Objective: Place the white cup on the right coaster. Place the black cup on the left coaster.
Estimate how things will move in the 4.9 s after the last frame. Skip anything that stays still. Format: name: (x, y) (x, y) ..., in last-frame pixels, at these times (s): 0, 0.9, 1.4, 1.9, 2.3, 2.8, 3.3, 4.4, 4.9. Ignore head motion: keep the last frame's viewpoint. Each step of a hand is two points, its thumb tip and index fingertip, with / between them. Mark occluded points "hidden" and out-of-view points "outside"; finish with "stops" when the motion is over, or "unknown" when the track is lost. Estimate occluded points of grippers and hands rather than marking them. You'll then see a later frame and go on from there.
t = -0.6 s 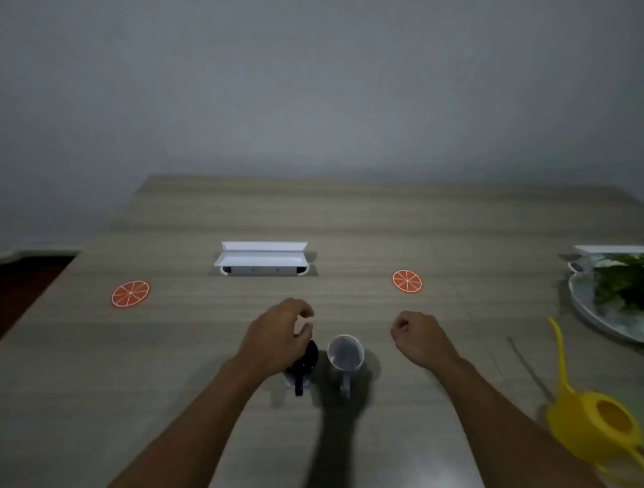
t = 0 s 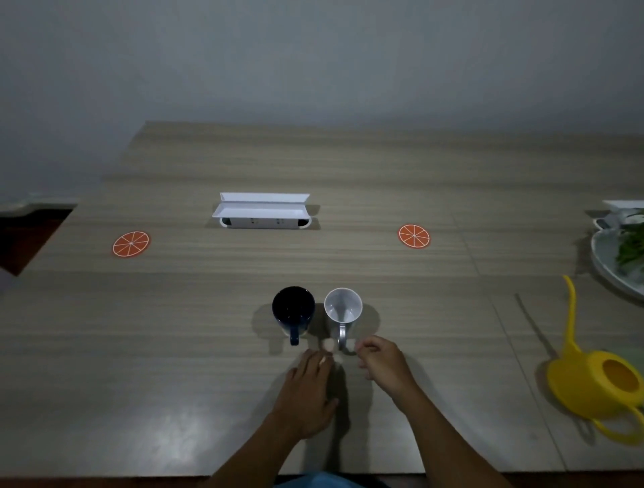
white cup: (343, 312) (395, 284) (428, 241) (430, 215) (426, 213) (424, 218) (422, 222) stops
left hand: (337, 398)/(329, 353) (381, 364)/(359, 318) (394, 288)/(367, 265) (392, 289)/(367, 268) (391, 289)/(366, 268) (391, 289)/(366, 268) (390, 291)/(366, 269) (337, 365)/(338, 337) (284, 355)/(283, 340)
right hand: (356, 349)/(352, 352) (391, 314)/(385, 316) (428, 265)/(422, 259) (433, 234)/(425, 232) (431, 230)/(423, 226) (429, 233)/(421, 229) (428, 236)/(420, 233) (370, 356)/(391, 332) (337, 370)/(374, 347)

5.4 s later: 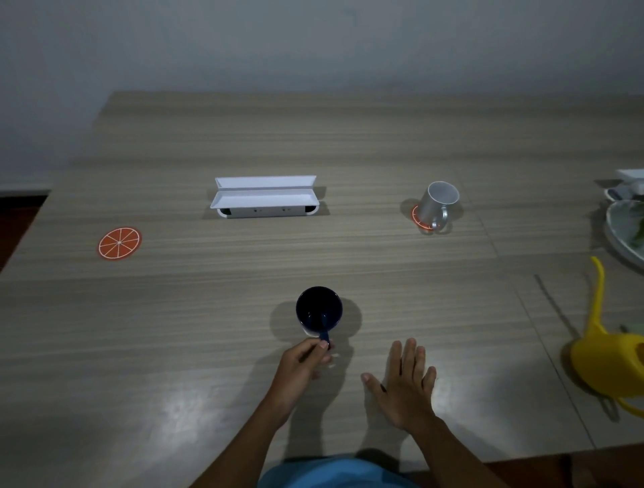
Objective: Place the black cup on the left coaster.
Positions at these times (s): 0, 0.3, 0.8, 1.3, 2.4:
black cup: (319, 312) (312, 320) (230, 318) (126, 285) (93, 224)
left hand: (323, 343)/(334, 346) (301, 347)/(308, 357) (220, 346)/(230, 353) (116, 309)/(124, 312) (84, 243)/(87, 244)
right hand: (367, 371)/(401, 341) (367, 371)/(402, 342) (283, 357)/(302, 325) (180, 334)/(204, 293) (183, 336)/(204, 299)

